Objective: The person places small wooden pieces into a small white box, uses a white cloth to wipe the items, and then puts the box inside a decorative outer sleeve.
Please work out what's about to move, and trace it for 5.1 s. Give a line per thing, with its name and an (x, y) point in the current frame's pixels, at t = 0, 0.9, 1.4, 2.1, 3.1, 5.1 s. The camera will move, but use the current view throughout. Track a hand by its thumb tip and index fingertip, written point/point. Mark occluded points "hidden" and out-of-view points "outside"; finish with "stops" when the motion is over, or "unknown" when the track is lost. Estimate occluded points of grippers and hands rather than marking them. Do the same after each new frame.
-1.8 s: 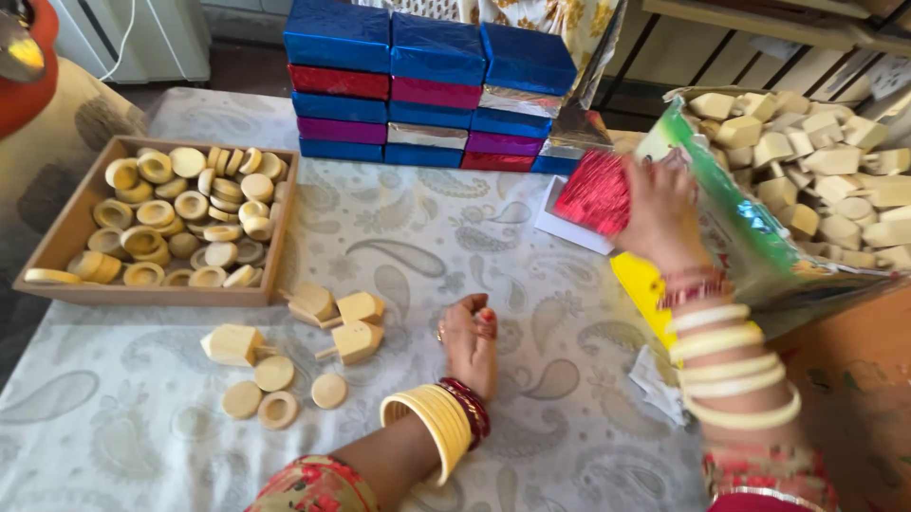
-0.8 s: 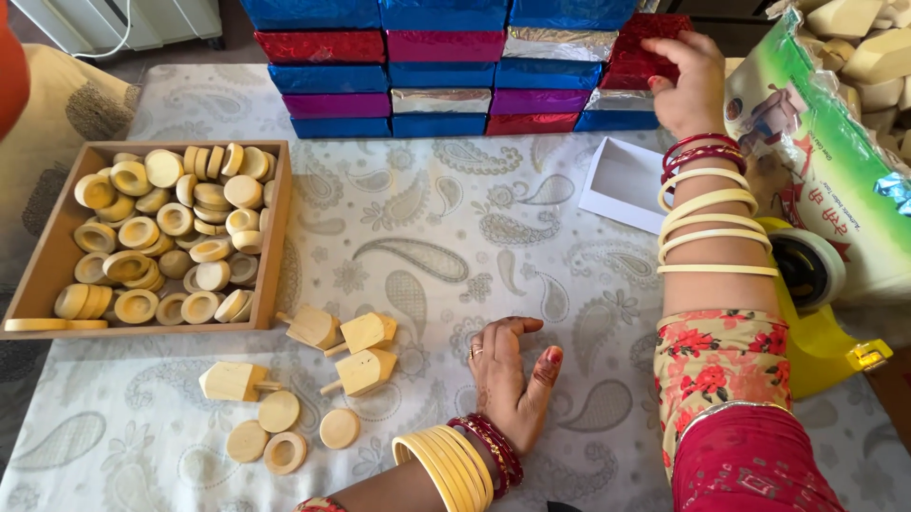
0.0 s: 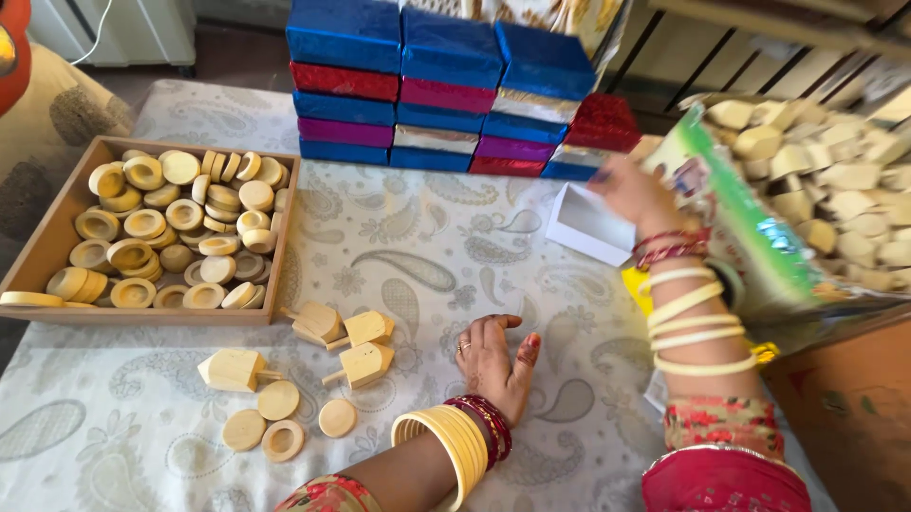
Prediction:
small white open box: (591, 225) (544, 327) (561, 334) (579, 435) (588, 429) (511, 370)
small white cloth: (656, 391) (656, 391) (621, 351) hidden hidden (494, 393)
left hand: (536, 335)/(513, 318) (574, 406)/(536, 352) (563, 391)/(544, 344) (584, 417)/(608, 370) (640, 470)/(598, 347) unknown
right hand: (588, 188)/(604, 176) (691, 427)/(690, 380) (694, 381)/(707, 362) (604, 491)/(599, 492) (638, 430)/(630, 411) (541, 450)/(531, 428)

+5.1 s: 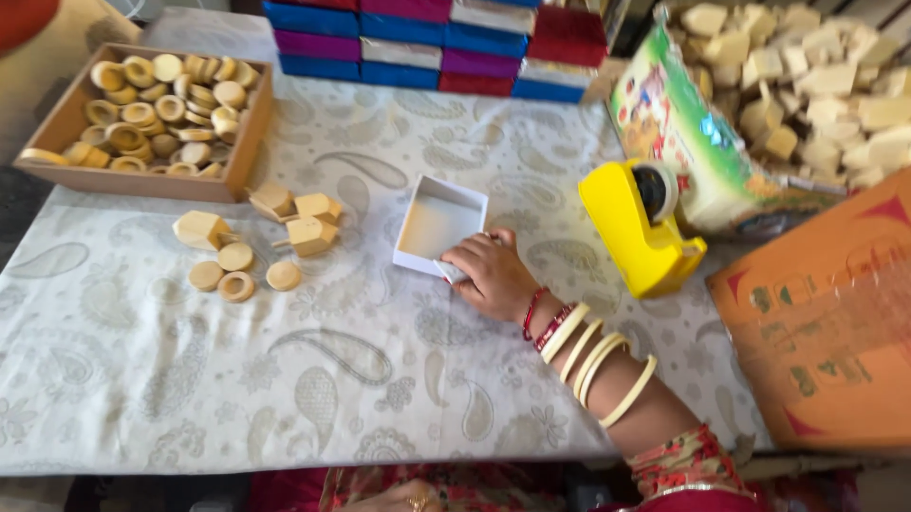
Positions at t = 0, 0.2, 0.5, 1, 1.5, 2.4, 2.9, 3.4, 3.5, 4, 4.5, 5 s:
small white open box: (441, 226) (442, 226) (480, 248) (511, 262) (496, 241) (503, 256) (495, 270) stops
small white cloth: (451, 270) (450, 272) (502, 296) (561, 224) (518, 223) (462, 296) (516, 248) (463, 246) (492, 268) (471, 244) (477, 238) (507, 232)
right hand: (456, 282)/(445, 262) (456, 287)/(446, 265) (485, 294)/(495, 287) (551, 231)/(556, 211) (508, 263)/(498, 243) (482, 313)/(471, 305) (524, 267)/(514, 258) (489, 267)/(470, 266) (515, 282)/(501, 285) (494, 259)/(481, 256) (495, 239)/(482, 228) (521, 245)/(510, 240)

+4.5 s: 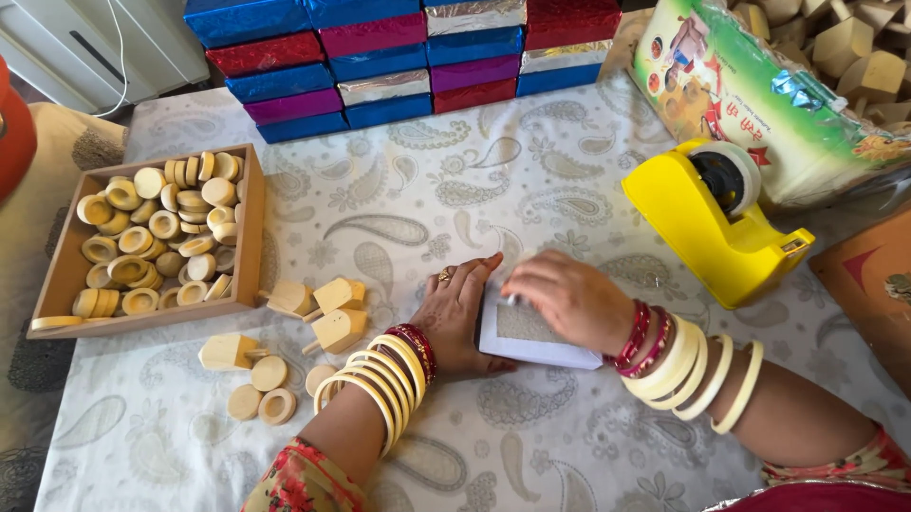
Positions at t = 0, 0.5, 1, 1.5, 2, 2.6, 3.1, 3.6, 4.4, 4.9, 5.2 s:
small white open box: (538, 323) (540, 320) (542, 318) (536, 316) (535, 313) (534, 307) (537, 315) (538, 319) (534, 306) (509, 228) (489, 207)
small white cloth: (510, 297) (542, 277) (565, 299) (565, 356) (519, 324) (509, 344) (493, 298) (510, 290) (553, 267) (585, 250) (510, 269)
left hand: (509, 372)/(497, 256) (509, 372)/(501, 260) (509, 374)/(502, 261) (508, 374)/(493, 254) (508, 372)/(495, 255) (507, 371)/(496, 253) (509, 370)/(494, 253) (509, 369)/(495, 252) (501, 359)/(499, 271) (457, 272)/(463, 276) (494, 296)/(448, 238)
right hand: (530, 295)/(512, 285) (562, 290)/(547, 286) (584, 307)/(567, 308) (569, 351)/(561, 355) (537, 339)/(530, 335) (533, 347)/(524, 355) (522, 312)/(507, 313) (529, 289)/(511, 289) (641, 279)/(630, 283) (592, 256)/(579, 246) (531, 273)/(510, 263)

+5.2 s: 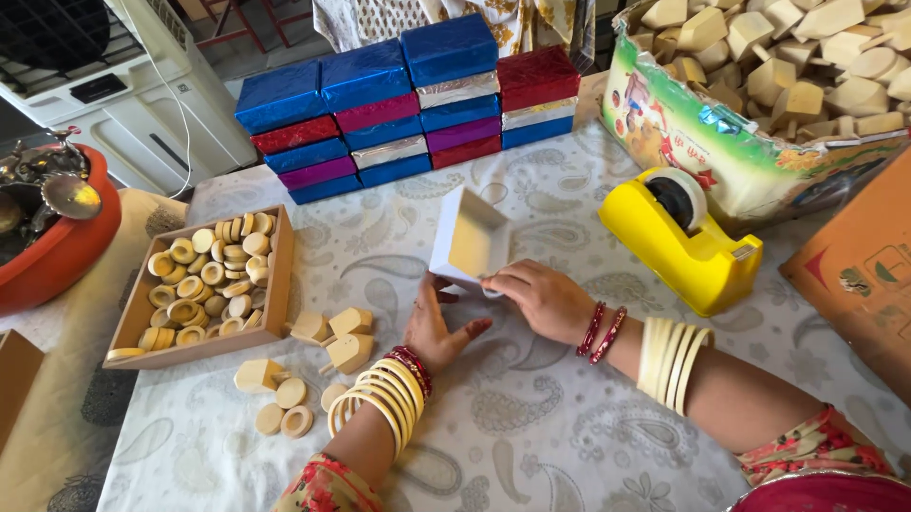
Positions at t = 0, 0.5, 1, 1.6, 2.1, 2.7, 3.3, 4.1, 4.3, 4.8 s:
small white open box: (471, 240) (502, 251) (475, 309) (499, 359) (473, 363) (499, 370) (480, 353) (482, 344) (484, 331) (496, 365)
small white cloth: (491, 290) (483, 278) (494, 351) hidden hidden hidden hidden (540, 390) (543, 312) hidden
left hand: (483, 317)/(441, 270) (481, 312)/(448, 264) (482, 350)/(441, 264) (518, 404)/(478, 297) (455, 342)/(476, 294) (476, 346)/(485, 304) (497, 387)/(462, 308) (488, 391)/(468, 309) (478, 379)/(463, 292) (492, 395)/(477, 313)
right hand: (509, 293)/(490, 285) (491, 305)/(485, 300) (493, 357)/(488, 336) (495, 349)/(483, 324) (499, 408)/(493, 402) (498, 336)/(490, 322) (494, 390)/(469, 360) (527, 387)/(502, 374) (551, 313)/(536, 305) (499, 335)/(485, 328)

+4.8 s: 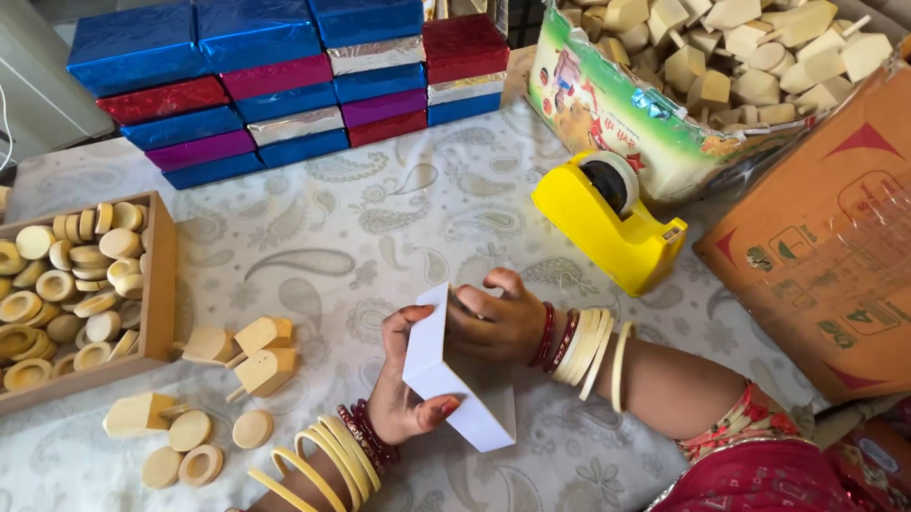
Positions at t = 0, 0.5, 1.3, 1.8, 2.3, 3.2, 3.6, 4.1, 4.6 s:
small white open box: (453, 370) (431, 336) (398, 301) (431, 291) (424, 302) (440, 308) (459, 311) (441, 325) (452, 306)
small white cloth: hidden hidden (512, 272) (474, 257) (446, 285) (443, 339) (472, 293) (452, 301) (475, 315)
left hand: (454, 405)/(425, 312) (452, 395)/(414, 315) (349, 325)/(337, 267) (440, 354)/(442, 333) (450, 364)/(454, 347) (467, 385)/(461, 337) (468, 398)/(464, 335) (443, 377)/(464, 348) (472, 390)/(468, 350)
right hand: (454, 337)/(438, 332) (448, 363)/(429, 337) (514, 246)/(502, 264) (496, 253)/(490, 241) (459, 303)/(453, 296) (464, 363)/(448, 354) (490, 280)/(474, 267) (483, 323)/(458, 313) (496, 338)/(478, 332)

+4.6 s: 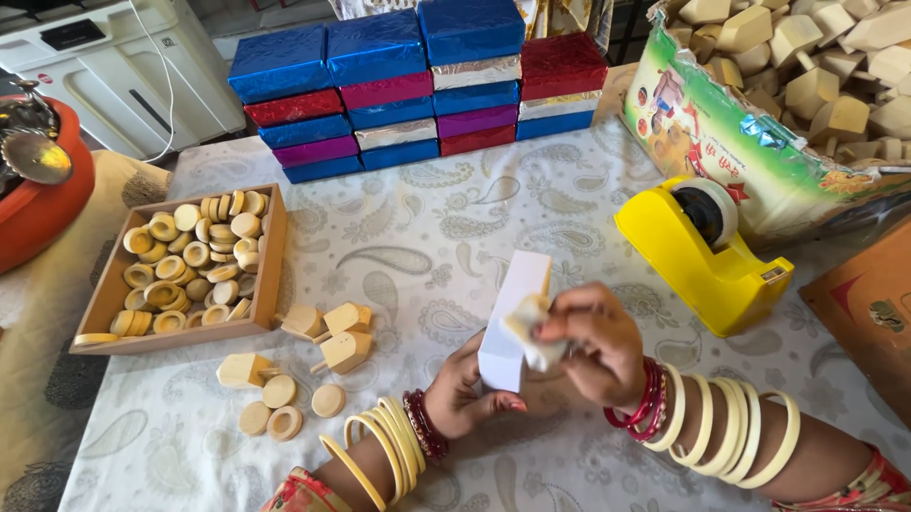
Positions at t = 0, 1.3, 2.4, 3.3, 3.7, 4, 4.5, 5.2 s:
small white open box: (514, 320) (485, 314) (446, 280) (530, 297) (534, 285) (528, 286) (505, 297) (484, 319)
small white cloth: (534, 331) (515, 271) (550, 248) (574, 244) (580, 236) stops
pink and white decorative box sleeve: hidden hidden hidden hidden hidden hidden outside (613, 430)
left hand: (522, 404)/(524, 365) (473, 358)/(473, 318) (415, 299)/(407, 283) (538, 356)/(520, 322) (521, 335)/(500, 303) (521, 333)/(501, 301) (504, 333)/(488, 297) (593, 496)/(545, 347)
right hand: (553, 358)/(536, 348) (532, 305)/(506, 271) (555, 248)/(549, 238) (582, 268)/(604, 222) outside outside outside (654, 436)/(647, 368)

